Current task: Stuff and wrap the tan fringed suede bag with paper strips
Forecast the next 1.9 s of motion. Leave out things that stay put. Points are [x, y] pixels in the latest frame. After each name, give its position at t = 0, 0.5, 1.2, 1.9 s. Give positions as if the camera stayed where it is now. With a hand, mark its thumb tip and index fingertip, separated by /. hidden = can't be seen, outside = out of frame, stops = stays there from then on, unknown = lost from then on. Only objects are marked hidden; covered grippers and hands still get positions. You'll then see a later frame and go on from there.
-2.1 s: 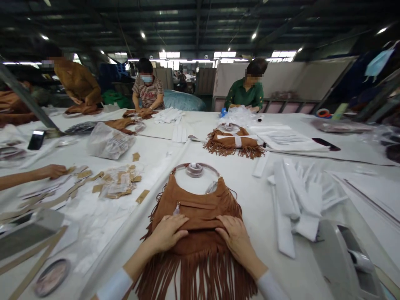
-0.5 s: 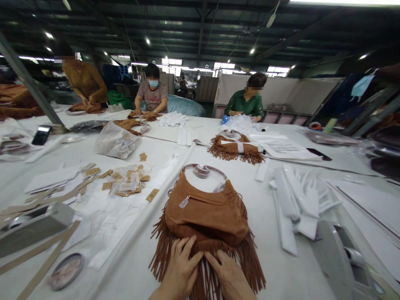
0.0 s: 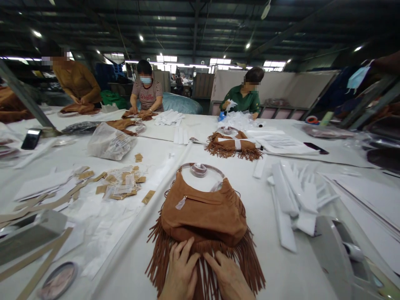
left hand: [190, 267]/[201, 256] [195, 264]/[205, 253] [191, 262]/[200, 253] [201, 255]/[203, 250]
right hand: [222, 268]/[205, 252] [220, 269]/[205, 256] [206, 254]/[210, 258] [213, 256]/[211, 257]

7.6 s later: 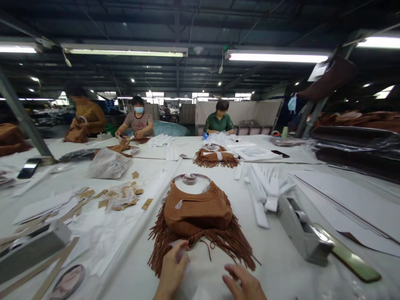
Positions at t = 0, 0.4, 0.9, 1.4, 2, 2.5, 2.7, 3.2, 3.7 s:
white paper strip: [202, 292] [202, 292] [202, 292] [205, 269] [207, 268] [210, 271] [209, 267] [206, 263] [206, 257]
left hand: [188, 252]/[188, 241] [189, 244]/[192, 237] [188, 241]/[191, 237] [191, 240]/[192, 237] [204, 243]/[205, 236] [204, 250]/[204, 234] [204, 243]/[202, 238] [186, 247]/[186, 233] [176, 240]/[184, 234]
right hand: [224, 272]/[222, 268] [225, 245]/[220, 248] [234, 250]/[233, 256] [218, 256]/[210, 243] [215, 271]/[211, 247] [224, 274]/[220, 268] [212, 254]/[206, 254] [213, 243]/[208, 248] [213, 247]/[207, 250]

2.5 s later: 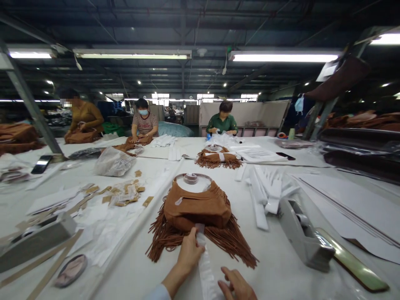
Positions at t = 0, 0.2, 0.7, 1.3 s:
white paper strip: [206, 267] [205, 262] [203, 259] [203, 254]
left hand: [201, 246]/[201, 231] [201, 240]/[199, 235] [184, 242]/[184, 230] [174, 236]/[182, 230]
right hand: [219, 270]/[216, 265] [208, 250]/[203, 250] [210, 241]/[206, 246] [210, 245]/[204, 248]

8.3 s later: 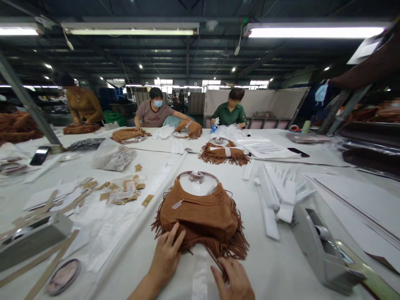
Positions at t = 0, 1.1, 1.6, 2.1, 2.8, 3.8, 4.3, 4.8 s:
tan fringed suede bag: [198, 215] [199, 214] [200, 212] [201, 210] [201, 207] [203, 211] stops
left hand: [174, 248]/[185, 231] [179, 247]/[187, 236] [190, 231]/[192, 215] [200, 222]/[199, 217] [206, 213]/[199, 215] [205, 208]/[199, 215] [193, 219]/[192, 220] [193, 221]/[191, 219]
right hand: [213, 265]/[219, 253] [245, 256]/[237, 248] [247, 250]/[245, 237] [217, 223]/[216, 219] [210, 210]/[212, 218] [200, 228]/[205, 219] [199, 218]/[199, 211] [190, 211]/[197, 219]

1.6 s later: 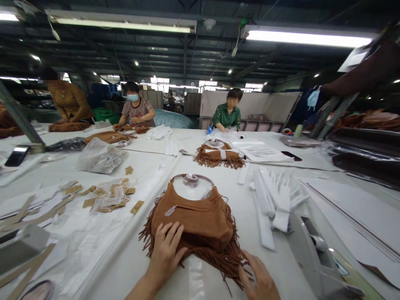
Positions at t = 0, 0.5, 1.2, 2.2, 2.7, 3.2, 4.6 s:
left hand: [182, 243]/[184, 225] [192, 233]/[191, 227] [199, 222]/[191, 224] [198, 216]/[192, 223] [186, 227]/[184, 228] [185, 230]/[184, 228] [190, 225]/[184, 225]
right hand: [241, 264]/[240, 249] [211, 233]/[209, 229] [203, 219]/[206, 227] [193, 238]/[198, 228] [192, 227]/[192, 220] [182, 219]/[189, 228] [199, 231]/[200, 238]

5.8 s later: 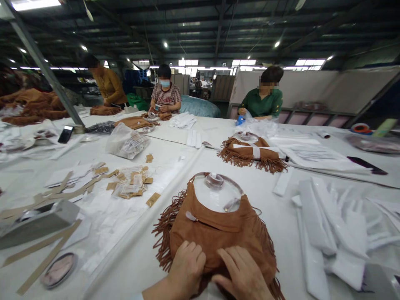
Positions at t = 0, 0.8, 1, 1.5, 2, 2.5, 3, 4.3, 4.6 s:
tan fringed suede bag: [216, 238] [215, 241] [216, 239] [217, 240] [216, 243] [216, 242] [218, 244] [220, 251] [219, 250]
left hand: [202, 267]/[202, 262] [183, 250]/[183, 255] [184, 251]/[188, 257] [186, 253]/[187, 256] [206, 279]/[212, 253] [216, 264]/[208, 270] [217, 262]/[211, 261] [218, 274]/[210, 264] [221, 274]/[213, 263]
right hand: [213, 271]/[218, 257] [246, 280]/[247, 260] [253, 291]/[254, 264] [250, 272]/[254, 274] [239, 297]/[239, 261] [238, 270]/[233, 267] [224, 266]/[223, 274] outside/[241, 299] [246, 287]/[246, 294]

